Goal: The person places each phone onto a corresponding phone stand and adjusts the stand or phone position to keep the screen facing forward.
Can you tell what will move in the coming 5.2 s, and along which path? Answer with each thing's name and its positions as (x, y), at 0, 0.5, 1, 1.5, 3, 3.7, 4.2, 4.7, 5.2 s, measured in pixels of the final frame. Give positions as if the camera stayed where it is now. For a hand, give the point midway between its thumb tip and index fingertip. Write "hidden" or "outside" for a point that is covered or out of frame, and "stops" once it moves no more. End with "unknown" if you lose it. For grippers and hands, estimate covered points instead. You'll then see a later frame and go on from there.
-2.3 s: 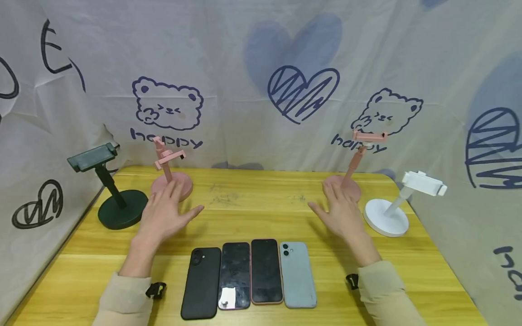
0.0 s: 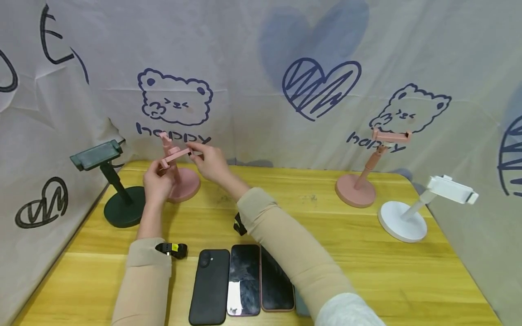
pink phone stand: (175, 168) (181, 169) (204, 169) (225, 171) (238, 173) (238, 173) (242, 174) stops
left hand: (175, 162) (181, 161) (205, 159) (223, 160) (235, 159) (236, 158) (242, 162) stops
right hand: (191, 150) (193, 153) (216, 155) (235, 156) (246, 162) (246, 160) (250, 157) (251, 152) (251, 144)

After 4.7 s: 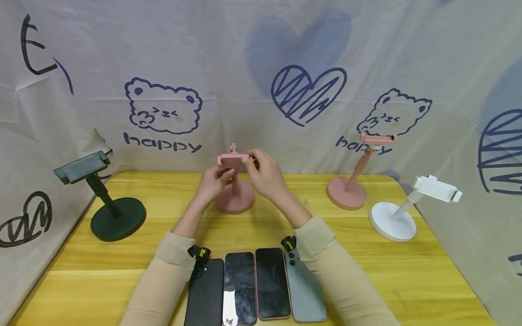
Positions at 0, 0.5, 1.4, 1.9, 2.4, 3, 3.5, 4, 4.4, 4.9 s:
left hand: (234, 167) (234, 165) (229, 160) (213, 143) (220, 145) (220, 147) (214, 150) (216, 185) (218, 215) (216, 254)
right hand: (242, 158) (242, 150) (241, 147) (243, 144) stops

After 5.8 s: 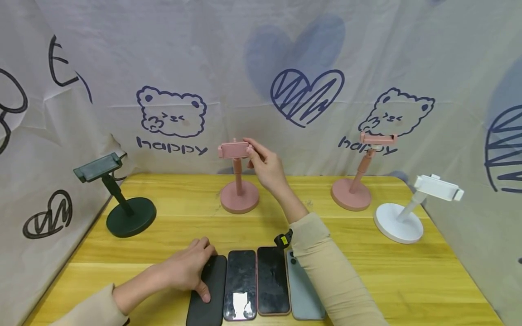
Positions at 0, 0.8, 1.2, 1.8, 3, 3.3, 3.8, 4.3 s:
phone in black case: (207, 291) (208, 289) (208, 287) (214, 279) (240, 211) (242, 200) (245, 194) (252, 185)
left hand: (216, 273) (220, 264) (222, 255) (226, 244) (233, 184) (233, 175) (233, 171) (235, 169)
right hand: (245, 144) (245, 144) (246, 143) (249, 146) (254, 184) (254, 191) (256, 196) (261, 191)

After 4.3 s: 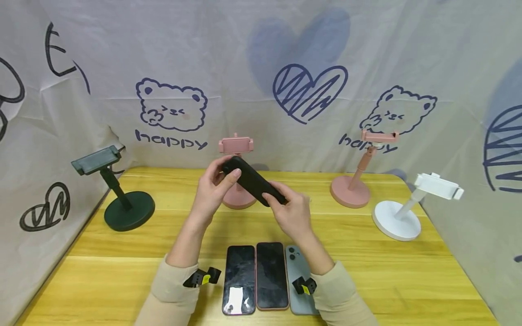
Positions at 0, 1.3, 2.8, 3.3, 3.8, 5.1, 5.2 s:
phone in black case: (253, 181) (252, 183) (259, 178) (256, 180) (255, 184) (264, 186) (265, 184)
left hand: (236, 165) (233, 167) (239, 167) (237, 172) (237, 173) (233, 162) (224, 157)

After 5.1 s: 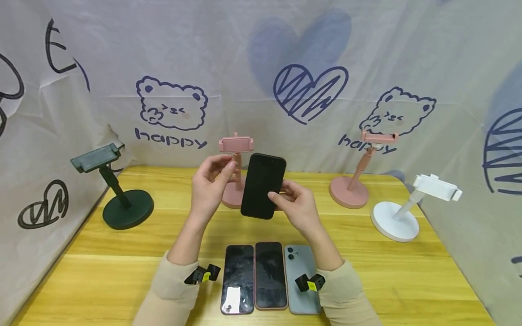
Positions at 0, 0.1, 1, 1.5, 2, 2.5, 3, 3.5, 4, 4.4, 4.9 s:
phone in black case: (263, 186) (264, 184) (273, 177) (271, 154) (259, 121) (247, 110) (245, 114) stops
left hand: (233, 162) (224, 156) (225, 144) (224, 144) (224, 143) (221, 144) (222, 142) (222, 141) (223, 144) stops
right hand: (267, 188) (268, 187) (276, 180) (272, 160) (261, 130) (250, 119) (249, 122) stops

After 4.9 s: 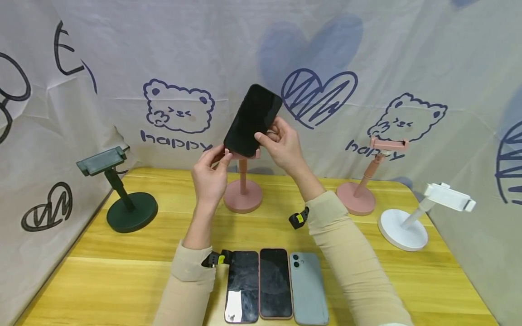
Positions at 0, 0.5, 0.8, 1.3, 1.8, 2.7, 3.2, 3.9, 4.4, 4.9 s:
phone in black case: (253, 120) (252, 121) (252, 121) (251, 123) (249, 124) (243, 128) (240, 128) stops
right hand: (257, 130) (257, 131) (257, 131) (256, 132) (254, 133) (250, 132) (255, 108) (253, 106) (254, 108) (254, 110)

